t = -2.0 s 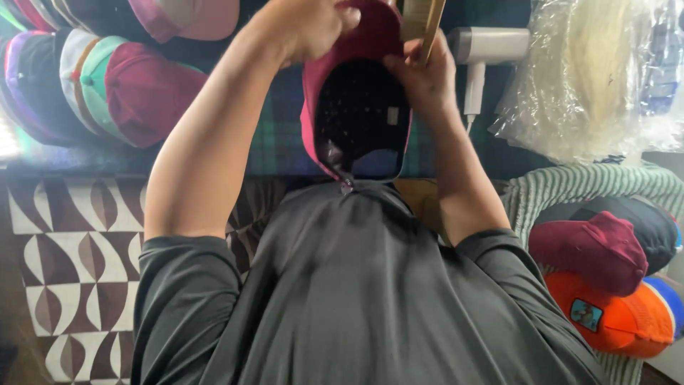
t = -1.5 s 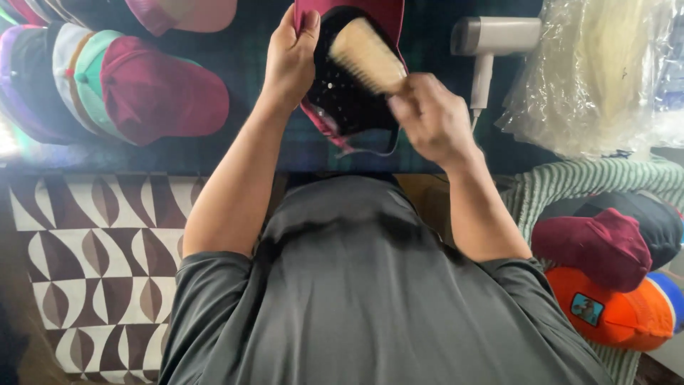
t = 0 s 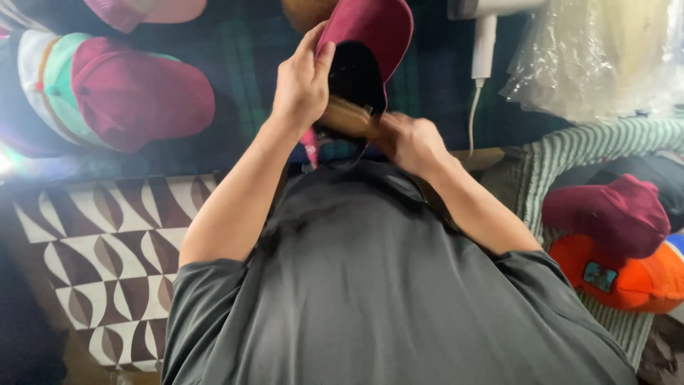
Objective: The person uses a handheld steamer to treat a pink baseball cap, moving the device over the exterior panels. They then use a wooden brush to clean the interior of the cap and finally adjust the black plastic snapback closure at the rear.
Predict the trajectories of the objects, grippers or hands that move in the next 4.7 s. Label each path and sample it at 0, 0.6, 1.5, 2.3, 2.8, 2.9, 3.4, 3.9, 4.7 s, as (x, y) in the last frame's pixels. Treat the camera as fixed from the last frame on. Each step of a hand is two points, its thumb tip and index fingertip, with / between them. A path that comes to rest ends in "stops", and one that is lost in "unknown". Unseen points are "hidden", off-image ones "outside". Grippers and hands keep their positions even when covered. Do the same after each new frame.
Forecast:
pink baseball cap with black strap: (358, 66) (341, 65) (358, 74) (337, 63) (367, 83) (356, 74) (358, 85) (365, 81) (331, 100)
wooden brush: (358, 121) (369, 112) (366, 88) (436, 43) (381, 35) (418, 46) (408, 69) (358, 114) (373, 123)
left hand: (332, 44)/(333, 23) (301, 80)/(285, 55) (327, 33)/(326, 19) (286, 76)/(283, 67) (329, 105)/(332, 91) (317, 106)/(321, 97) (320, 117)/(319, 98) (319, 110)/(319, 94) (311, 48)/(315, 36)
right hand: (376, 143)/(377, 130) (372, 130)/(384, 138) (376, 98)/(383, 86) (403, 81)/(433, 86) (381, 56)/(396, 34) (410, 78)/(421, 68) (407, 105)/(412, 104) (380, 125)/(384, 115) (391, 141)/(390, 122)

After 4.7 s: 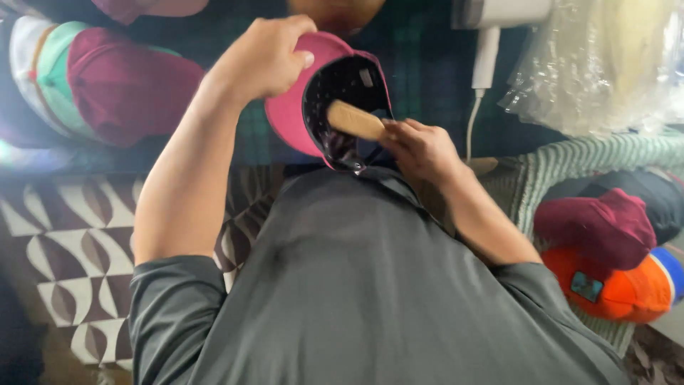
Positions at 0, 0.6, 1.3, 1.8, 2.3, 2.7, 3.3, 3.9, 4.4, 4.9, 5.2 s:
pink baseball cap with black strap: (326, 102) (354, 96) (326, 97) (331, 111) (312, 124) (318, 112) (318, 123) (328, 133) (333, 130) (339, 129) (351, 119)
wooden brush: (367, 125) (361, 129) (316, 154) (415, 59) (361, 96) (336, 135) (403, 96) (426, 62) (383, 47) stops
left hand: (307, 48)/(311, 36) (325, 134)/(332, 137) (286, 141)/(265, 110) (282, 155)/(273, 118) (284, 102)/(319, 101) (285, 100)/(303, 104) (265, 122)/(271, 120) (300, 151)/(306, 150) (293, 147)/(287, 146) (322, 99)/(328, 93) (307, 102)/(324, 90)
right hand: (385, 143)/(384, 124) (364, 144)/(378, 125) (348, 156)/(352, 151) (407, 85)/(420, 93) (361, 124)/(378, 120) (360, 142)/(370, 129) (405, 114)/(408, 116) (411, 80)/(432, 68) (353, 89)/(329, 74) (382, 69)/(370, 72) (423, 48)/(397, 7)

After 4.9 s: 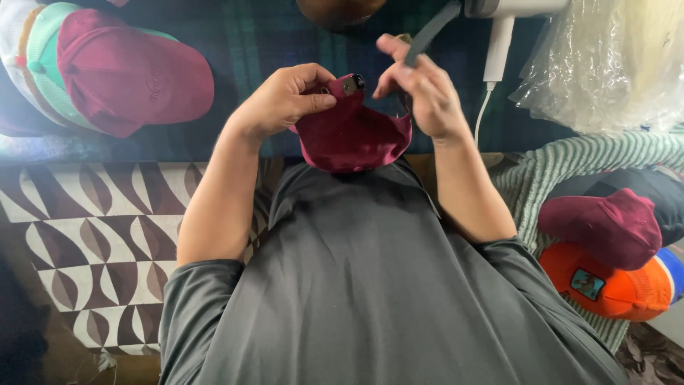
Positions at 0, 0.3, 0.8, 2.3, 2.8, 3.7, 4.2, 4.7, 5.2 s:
pink baseball cap with black strap: (351, 130) (365, 122) (362, 117) stops
left hand: (335, 99)/(341, 93) (319, 102)/(337, 91) (335, 96)/(343, 92) (340, 86)/(352, 83) (343, 86)/(351, 82) (352, 81)/(357, 70) (345, 82)/(348, 76) (347, 76)/(347, 74) (350, 87)/(350, 76)
right hand: (399, 71)/(385, 72) (447, 53)/(420, 6) (404, 65)/(378, 46) (381, 68)/(367, 79) (378, 76)/(367, 74) (367, 79)/(369, 78) (373, 82)/(360, 74) (368, 80)/(365, 76) (368, 82)/(366, 76)

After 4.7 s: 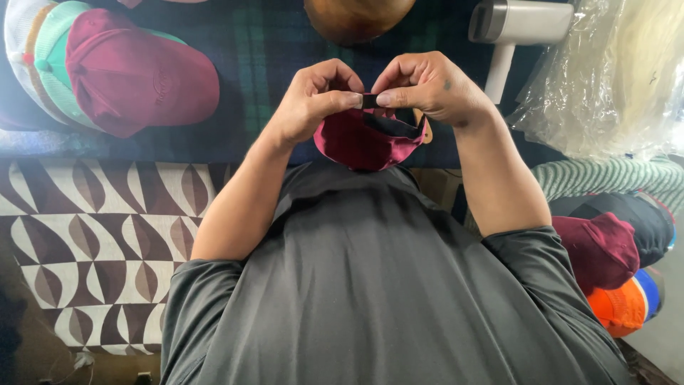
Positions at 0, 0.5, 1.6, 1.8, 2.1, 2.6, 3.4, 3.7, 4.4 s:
left hand: (358, 97)/(358, 94) (360, 107)/(360, 96) (349, 101)/(342, 100) (352, 99)/(346, 97) (358, 97)/(349, 98) (363, 85)/(356, 90) (344, 100)/(348, 105) (341, 101)/(339, 108) (347, 98)/(341, 113)
right hand: (377, 101)/(374, 96) (377, 102)/(375, 96) (376, 99)/(373, 93) (378, 95)/(375, 90) (378, 93)/(373, 88) (374, 91)/(368, 84) (352, 104)/(353, 94) (353, 107)/(355, 97) (355, 103)/(358, 90)

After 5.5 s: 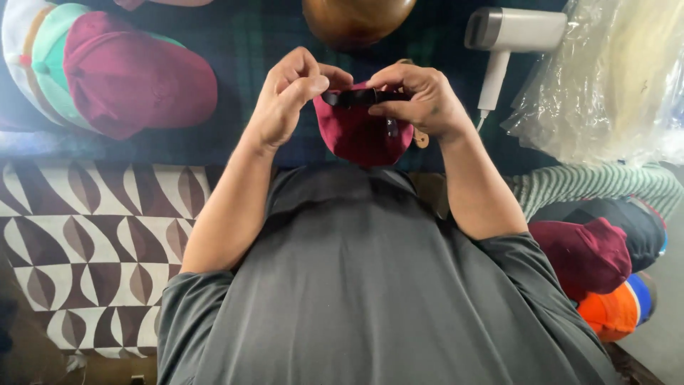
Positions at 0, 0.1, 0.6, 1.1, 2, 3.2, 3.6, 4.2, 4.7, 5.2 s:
pink baseball cap with black strap: (364, 123) (367, 125) (367, 128) (362, 130) (361, 136) (362, 132) (341, 106) (353, 115) (351, 112) (355, 106)
left hand: (326, 84)/(317, 85) (336, 89)/(328, 74) (353, 100)/(365, 101) (377, 119)/(377, 100) (367, 129)/(375, 115) (358, 129)/(358, 112) (364, 131)/(367, 109) (361, 142)/(366, 117) (367, 149)/(367, 123) (370, 161)/(356, 154)
right hand: (371, 113)/(371, 89) (371, 118)/(369, 92) (367, 129)/(382, 103) (382, 108)/(379, 99) (378, 119)/(376, 111) (373, 121)/(376, 110) (375, 123)/(380, 124) (375, 132)/(373, 123) (380, 133)/(376, 127) (375, 149)/(378, 140)

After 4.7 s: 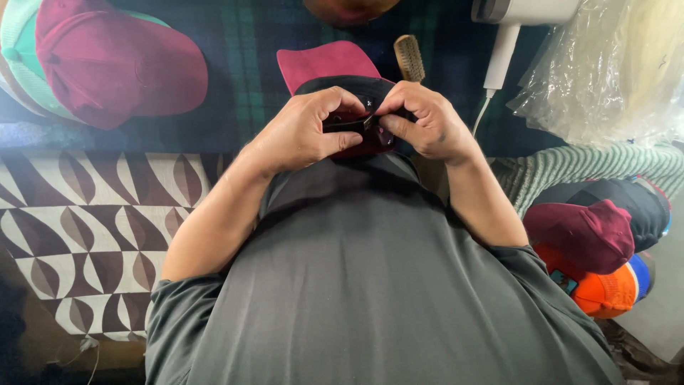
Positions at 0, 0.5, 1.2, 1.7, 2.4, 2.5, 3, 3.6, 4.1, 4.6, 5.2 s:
pink baseball cap with black strap: (347, 98) (352, 93) (354, 95) (353, 105) (351, 111) (351, 114) (358, 118) (361, 117) (359, 120) (362, 119) (366, 117)
left hand: (365, 138)/(365, 110) (369, 152)/(354, 145) (375, 155)/(358, 148) (366, 159)/(365, 152) (359, 138)/(375, 131) (348, 130)/(365, 125) (349, 115)/(341, 108) (348, 102)/(347, 106) (351, 105)/(356, 114) (351, 104)/(346, 117) (334, 90)/(334, 64)
right hand: (379, 120)/(375, 114) (374, 139)/(377, 129) (378, 144)/(387, 136) (384, 145)/(380, 140) (377, 136)/(380, 128) (387, 126)/(391, 120) (383, 120)/(382, 104) (370, 113)/(364, 91) (369, 110)/(372, 95) (371, 106)/(378, 93) (407, 88)/(402, 61)

